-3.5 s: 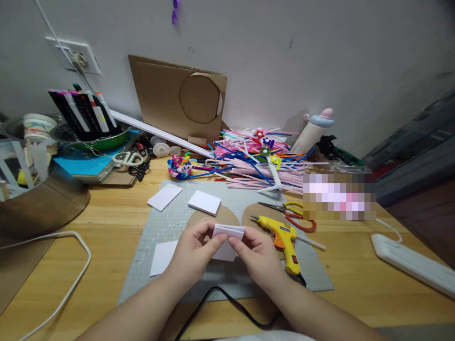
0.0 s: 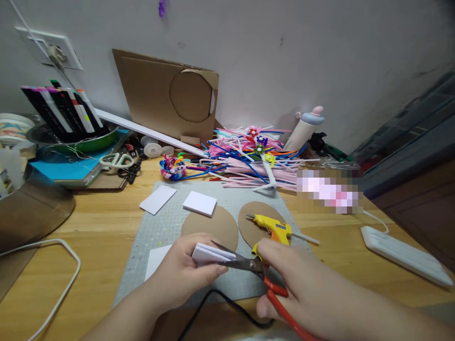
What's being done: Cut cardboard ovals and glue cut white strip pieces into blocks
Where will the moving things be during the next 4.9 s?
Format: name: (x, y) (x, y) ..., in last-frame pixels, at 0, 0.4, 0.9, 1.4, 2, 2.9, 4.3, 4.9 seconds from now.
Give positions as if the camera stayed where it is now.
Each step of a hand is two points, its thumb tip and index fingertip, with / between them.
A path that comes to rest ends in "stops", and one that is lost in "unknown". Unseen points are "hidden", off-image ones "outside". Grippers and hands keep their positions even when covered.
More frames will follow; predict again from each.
small white paper stack: (213, 254) (212, 255) (214, 257) (218, 258) (217, 257) (220, 260) (226, 262) (227, 264)
red and yellow handled scissors: (267, 277) (266, 278) (268, 278) (264, 277) (260, 275) stops
left hand: (226, 267)/(221, 268) (226, 269)/(223, 268) (231, 272)/(226, 271) (232, 271)/(228, 270) (233, 274)/(228, 271) (235, 276)/(231, 276) (241, 281)/(241, 283) (242, 279)/(235, 282)
right hand: (256, 310)/(274, 283) (255, 307)/(276, 287) (253, 296)/(278, 289) (255, 313)/(270, 281) (247, 306)/(270, 278) (255, 319)/(267, 277) (244, 314)/(260, 273) (249, 282)/(263, 275)

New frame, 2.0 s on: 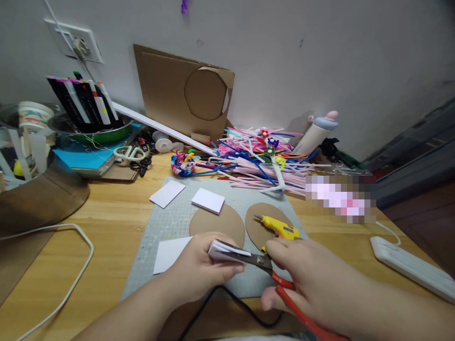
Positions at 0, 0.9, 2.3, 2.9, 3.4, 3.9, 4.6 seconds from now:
small white paper stack: (228, 252) (231, 255) (237, 258) (238, 260) (234, 256) (221, 245) (227, 229)
red and yellow handled scissors: (274, 272) (276, 273) (270, 272) (270, 273) (278, 226) (290, 210) (294, 213)
left hand: (245, 270)/(239, 267) (246, 272)/(241, 272) (252, 278)/(252, 279) (253, 276)/(246, 278) (250, 270)/(249, 263) (224, 225)/(226, 217) (229, 243)/(218, 207)
right hand: (257, 302)/(280, 278) (266, 316)/(277, 276) (254, 310)/(270, 271) (258, 279)/(272, 274) (262, 232)/(283, 239) (292, 209)/(298, 207) (232, 229)/(237, 233)

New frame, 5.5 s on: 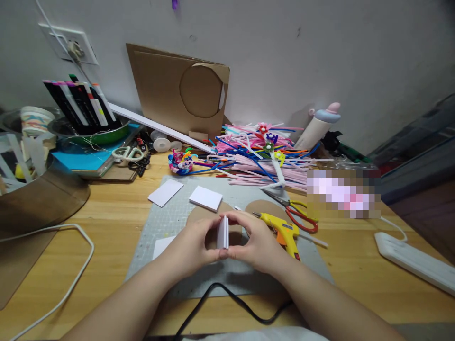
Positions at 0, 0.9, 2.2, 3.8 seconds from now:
small white paper stack: (223, 233) (222, 233) (281, 267) (224, 237)
thin white paper trimming: (237, 208) (237, 208) (250, 215) hidden
left hand: (226, 254)/(230, 224) (224, 253)/(228, 227) (248, 217)/(245, 214) unknown
right hand: (221, 254)/(219, 218) (219, 256)/(216, 220) (295, 260)/(283, 261) (236, 234)/(225, 233)

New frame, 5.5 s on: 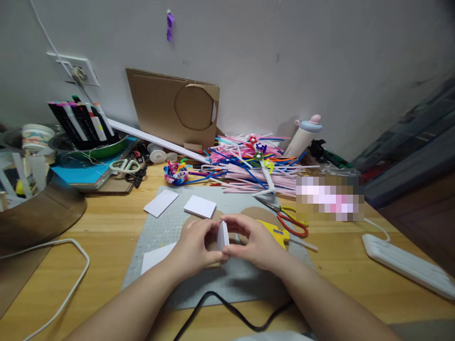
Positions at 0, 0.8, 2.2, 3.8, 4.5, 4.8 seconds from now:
small white paper stack: (223, 237) (219, 245) (213, 243) (208, 234) (215, 240) (216, 242)
red and yellow handled scissors: (284, 216) (284, 216) (281, 214) (265, 268) (265, 264) (266, 264)
right hand: (224, 253)/(219, 222) (228, 240)/(221, 239) (291, 223)/(286, 221) (252, 282)/(261, 269) (248, 281)/(267, 265) (246, 280)/(267, 267)

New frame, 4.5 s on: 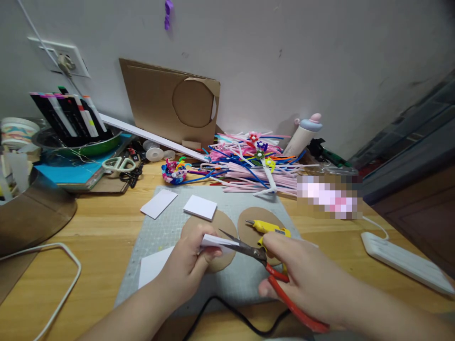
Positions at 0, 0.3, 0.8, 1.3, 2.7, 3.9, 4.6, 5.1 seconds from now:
small white paper stack: (220, 243) (220, 245) (221, 251) (214, 241) (219, 246) (225, 253) (217, 247) (216, 246)
red and yellow handled scissors: (271, 266) (272, 267) (275, 263) (272, 254) (270, 258) (266, 262) (269, 258) (263, 254)
left hand: (216, 247)/(220, 244) (217, 247)/(220, 244) (222, 250)/(218, 248) (216, 243)/(203, 225) (219, 252)/(225, 252) (226, 261)/(229, 258) (222, 254)/(227, 252) (223, 251)/(225, 249)
right hand: (255, 286)/(274, 268) (254, 285)/(274, 270) (260, 271)/(281, 268) (258, 264)/(270, 254) (257, 275)/(275, 262) (251, 279)/(268, 263) (256, 279)/(267, 253) (253, 269)/(265, 251)

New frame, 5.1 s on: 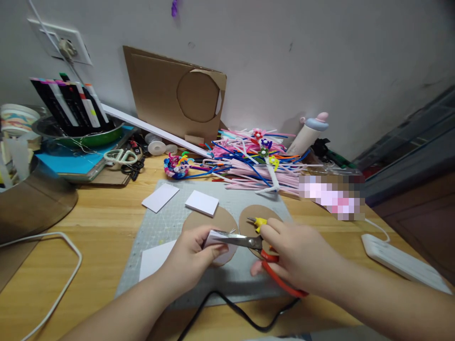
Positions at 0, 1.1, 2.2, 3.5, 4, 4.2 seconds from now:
small white paper stack: (219, 242) (200, 232) (192, 200) (215, 234) (215, 234) hidden
red and yellow handled scissors: (266, 251) (283, 204) (292, 210) stops
folded white paper sheet: (154, 260) (154, 260) (154, 260) (154, 260) (167, 252) (218, 236)
left hand: (225, 246)/(228, 245) (207, 219)/(203, 213) (202, 196)/(206, 186) (188, 212)/(185, 196) (172, 261)/(168, 243) (212, 246)/(204, 231)
right hand: (255, 266)/(268, 248) (287, 205)/(283, 203) outside (241, 232)/(238, 225) (236, 244)/(231, 244) (247, 235)/(240, 235)

